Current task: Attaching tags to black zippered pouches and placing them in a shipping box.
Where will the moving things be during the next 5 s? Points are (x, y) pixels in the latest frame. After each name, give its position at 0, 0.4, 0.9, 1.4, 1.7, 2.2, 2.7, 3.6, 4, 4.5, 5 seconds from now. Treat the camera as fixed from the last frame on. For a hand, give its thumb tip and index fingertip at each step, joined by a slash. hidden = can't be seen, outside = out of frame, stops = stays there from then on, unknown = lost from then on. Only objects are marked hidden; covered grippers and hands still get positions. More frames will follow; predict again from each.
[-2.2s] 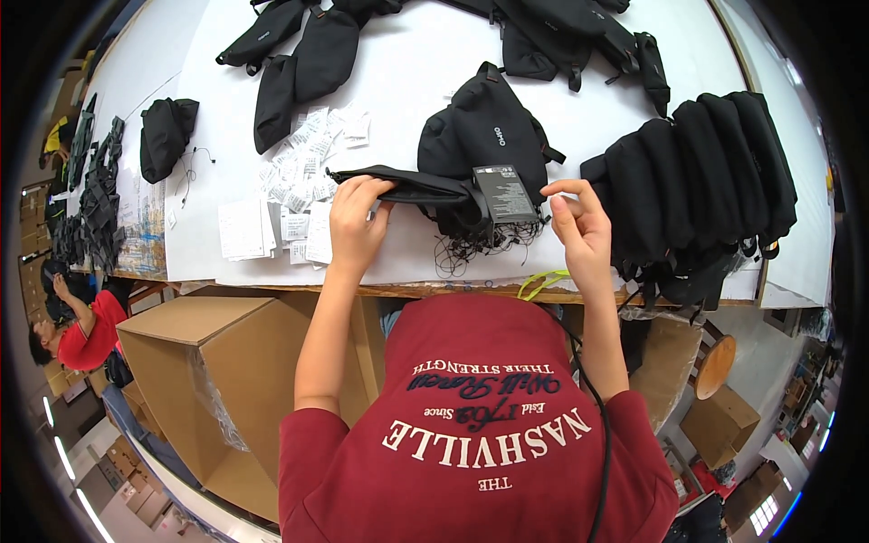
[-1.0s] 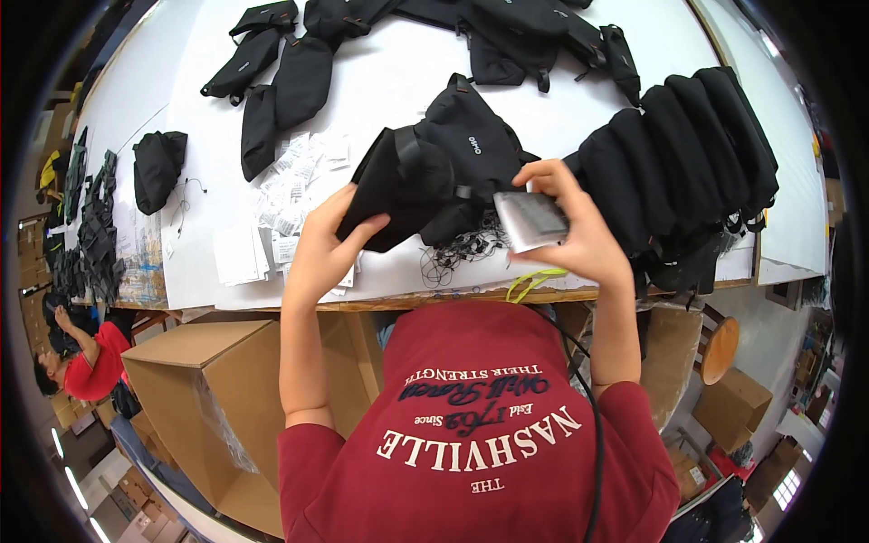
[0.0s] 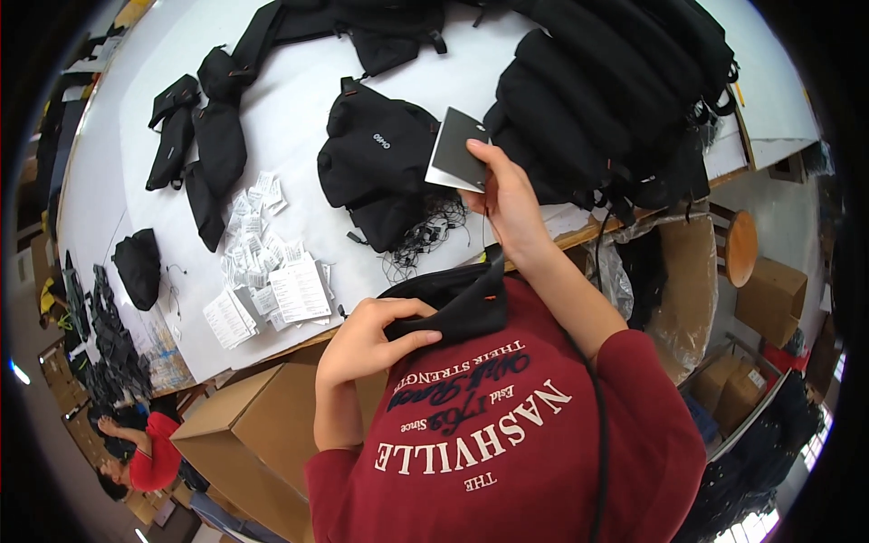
black zippered pouch: (448, 303) (452, 297) (422, 262) (418, 277) (413, 275) (390, 241) (348, 221) (391, 238) (343, 227) (351, 225) (370, 220)
black and white hang tag: (459, 151) (455, 142) (401, 234) hidden hidden hidden hidden hidden hidden hidden hidden
left hand: (434, 337)/(436, 321) (429, 329)/(419, 311) (398, 275)/(404, 264) (341, 220)/(330, 203) (268, 214)/(243, 201) (279, 200)/(266, 201) (327, 246)/(316, 217) (379, 236)/(381, 210) (328, 220)/(338, 199) (334, 213)/(341, 193) (322, 246)/(305, 221)
right hand: (474, 140)/(467, 169) (462, 145)/(473, 180) (429, 247)/(446, 229) (448, 302)/(462, 271) (448, 296)/(460, 272) (434, 265)/(450, 247) (403, 257)/(407, 240) (401, 172)/(397, 160) (407, 271)/(404, 262) (427, 276)/(416, 268) (414, 233)/(384, 203)

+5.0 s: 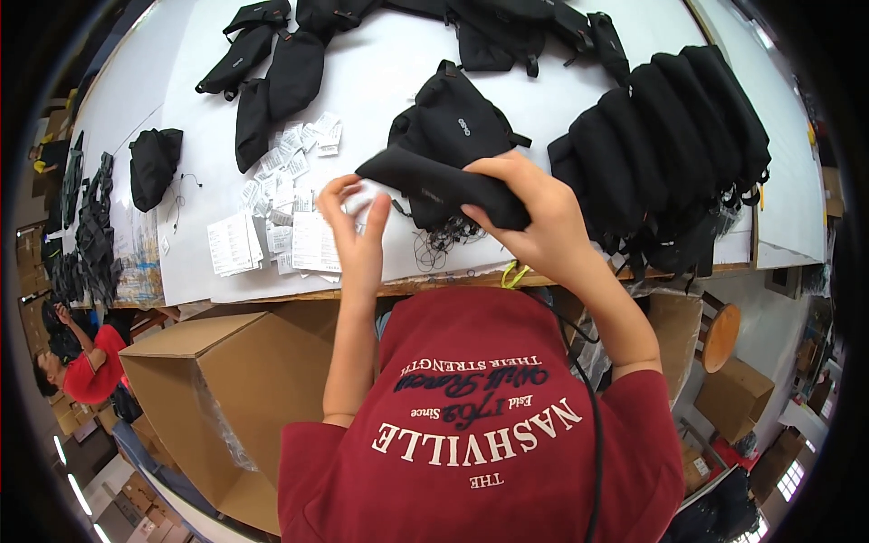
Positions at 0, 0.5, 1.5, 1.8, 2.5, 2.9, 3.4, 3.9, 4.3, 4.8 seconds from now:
black zippered pouch: (443, 187) (447, 243) (752, 94) (744, 98) stops
black and white hang tag: (315, 242) (315, 242) (319, 230) (313, 232) (372, 238) (380, 242) (426, 289) (455, 330) (393, 247) (400, 248)
black tag string: hidden hidden hidden hidden hidden (502, 240) (532, 168) (543, 114) (447, 203) (426, 232)
left hand: (381, 196)/(365, 170) (399, 239)/(389, 224) (343, 236)/(294, 213) (331, 233)/(292, 215) (352, 232)/(340, 208) (356, 230)/(353, 214) (410, 286)/(410, 243) (446, 337)/(460, 319) (412, 254)/(402, 237) (410, 253)/(398, 242)
right hand: (478, 214)/(467, 175) (519, 259)/(510, 233) (768, 121)/(774, 114) (772, 123)/(768, 116) (526, 222)/(526, 216) (506, 247)/(509, 242) (544, 172)/(549, 167) (549, 105)/(530, 108) (452, 195)/(450, 196) (433, 231)/(441, 221)

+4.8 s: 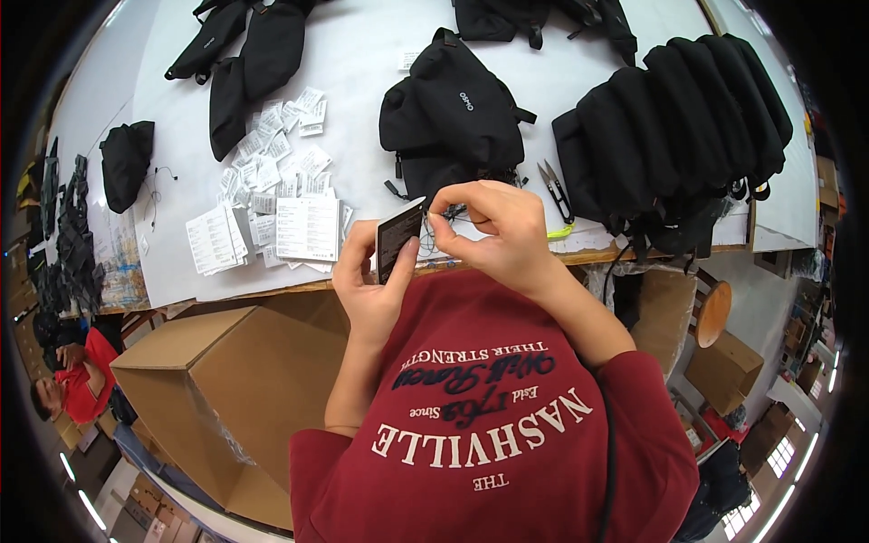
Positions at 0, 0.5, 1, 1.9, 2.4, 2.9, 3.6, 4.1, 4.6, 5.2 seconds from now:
black zippered pouch: (468, 100) (468, 100) (468, 100) (468, 100) (468, 100) (468, 100) (466, 105) (425, 159) (383, 222) (371, 203)
black and white hang tag: (399, 238) (402, 242) (399, 245) (403, 256) (405, 268) (428, 299) (462, 240) (501, 133) hidden hidden
black tag string: (429, 221) (428, 220) (426, 226) (424, 231) (427, 241) (419, 260) (474, 234) (487, 158) (384, 228) (370, 227)
left hand: (410, 242)/(396, 231) (414, 249)/(400, 229) (407, 246)/(396, 224) (406, 252)/(399, 238) (418, 264)/(401, 253) (412, 265)/(419, 264) (461, 80)/(423, 50) (418, 188)/(434, 134) (363, 236)/(353, 222) (353, 239)/(349, 225)
right hand: (437, 220)/(446, 209) (436, 221)/(445, 210) (438, 225)/(446, 216) (434, 234)/(439, 223) (434, 247)/(435, 223) (433, 274)/(431, 253) (481, 236)/(476, 246) (498, 159)/(499, 167) (407, 231)/(413, 224) (390, 239)/(395, 229)

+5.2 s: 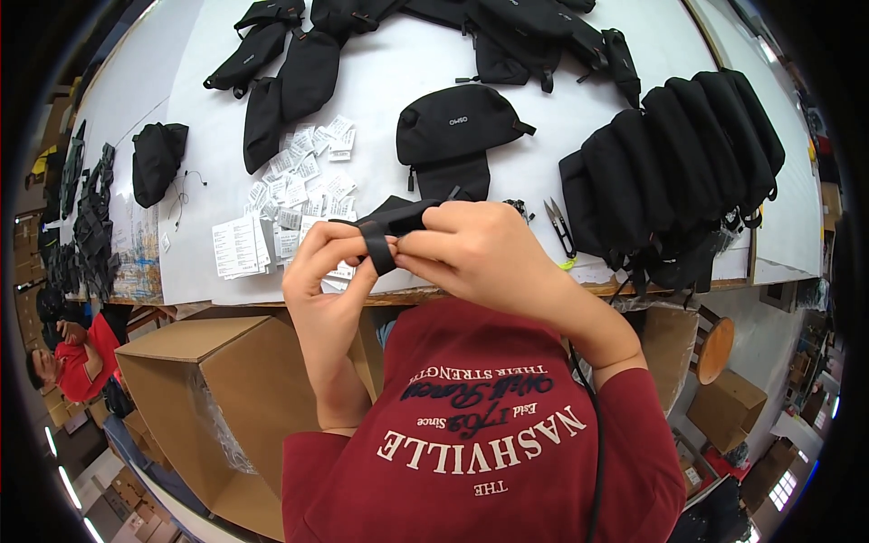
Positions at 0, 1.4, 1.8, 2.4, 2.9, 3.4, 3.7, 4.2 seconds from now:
black zippered pouch: (394, 225) (402, 320) (421, 307) (424, 297) (432, 293) (473, 264) (457, 267) (461, 276)
black and white hang tag: hidden hidden (397, 243) (427, 222) (430, 224) (474, 208) (502, 242) (516, 274)
black tag string: (391, 246) (399, 291) (410, 276) (433, 237) (436, 239) (501, 233) (551, 258) (571, 287)
left hand: (375, 256)/(373, 242) (383, 299)/(366, 290) (398, 281)/(387, 273) (421, 244)/(419, 243) (425, 247)/(421, 245) (449, 267)/(456, 237) (441, 274)/(438, 262) (460, 299)/(461, 281)
right hand: (408, 258)/(413, 249) (398, 315)/(393, 297) (427, 281)/(423, 264) (446, 232)/(437, 226) (446, 241)/(454, 228) (512, 225)/(518, 202) (554, 246)/(566, 237) (580, 282)/(583, 278)

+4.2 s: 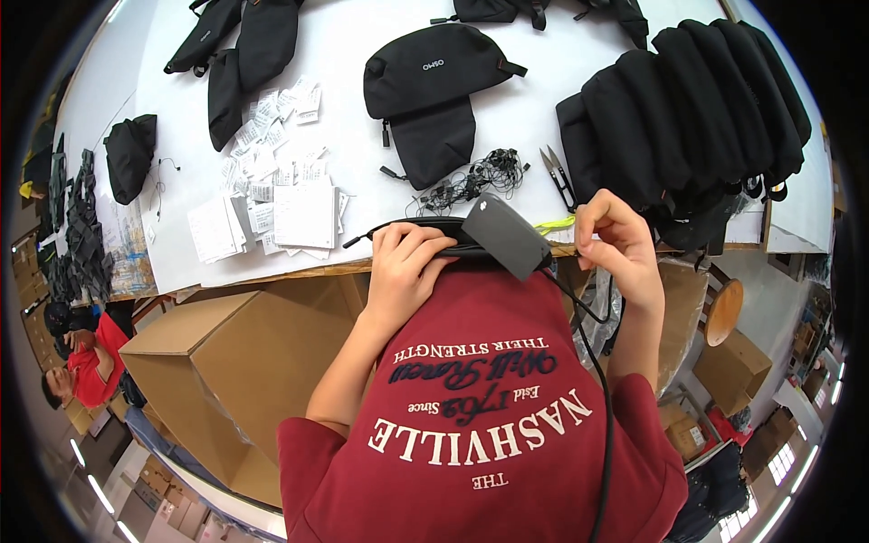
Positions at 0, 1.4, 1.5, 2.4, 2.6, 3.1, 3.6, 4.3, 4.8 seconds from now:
black zippered pouch: (445, 239) (461, 224) (462, 228) (469, 249) (453, 265) (443, 284) (436, 284) (443, 295) (423, 246)
black and white hang tag: (505, 236) (524, 213) (530, 213) (533, 214) (490, 230) (497, 234) (581, 151) (491, 148) (560, 106)
black tag string: (570, 252) (552, 250) (553, 249) hidden hidden hidden (516, 198) (492, 214) hidden
left hand: (448, 260)/(448, 242) (450, 242)/(447, 232) (449, 243)/(448, 234) (455, 264)/(451, 254) (438, 286)/(432, 273) (422, 306)/(422, 292) (414, 292)/(418, 274) (426, 315)/(436, 283) (394, 274)/(390, 262)
right hand: (580, 246)/(584, 242) (566, 260)/(565, 257) (566, 259)/(565, 257) (546, 231)/(538, 197) (529, 269)/(515, 226) (507, 251)/(492, 237) (629, 197)/(572, 154) (500, 134)/(499, 175) (554, 117)/(551, 153)

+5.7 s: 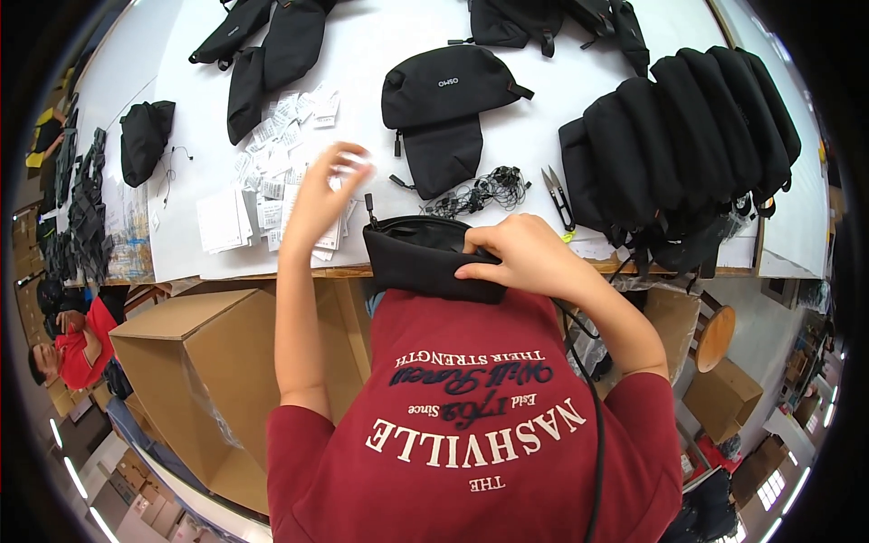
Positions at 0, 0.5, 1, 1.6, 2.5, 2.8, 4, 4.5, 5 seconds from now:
black zippered pouch: (430, 258) (430, 225) (404, 188) (453, 227) (456, 249) (434, 218) (439, 226) (446, 210) (471, 234)
small white sachet: (353, 163) (353, 139) hidden hidden hidden hidden hidden hidden hidden
left hand: (372, 179)/(363, 165) (346, 149)/(338, 145) (378, 201)/(385, 173) (462, 230)/(458, 186) (463, 178)/(479, 163) (410, 116)/(431, 126) (390, 226)/(355, 186) (394, 200)/(376, 201) (394, 220)/(395, 198)
right hand: (462, 275)/(476, 256) (469, 255)/(483, 241) (455, 230)/(466, 218) (520, 165)/(530, 163) (491, 199)/(499, 188) (451, 257)/(452, 245) (517, 196)/(499, 189) (503, 256)/(509, 176) (533, 242)/(524, 195)

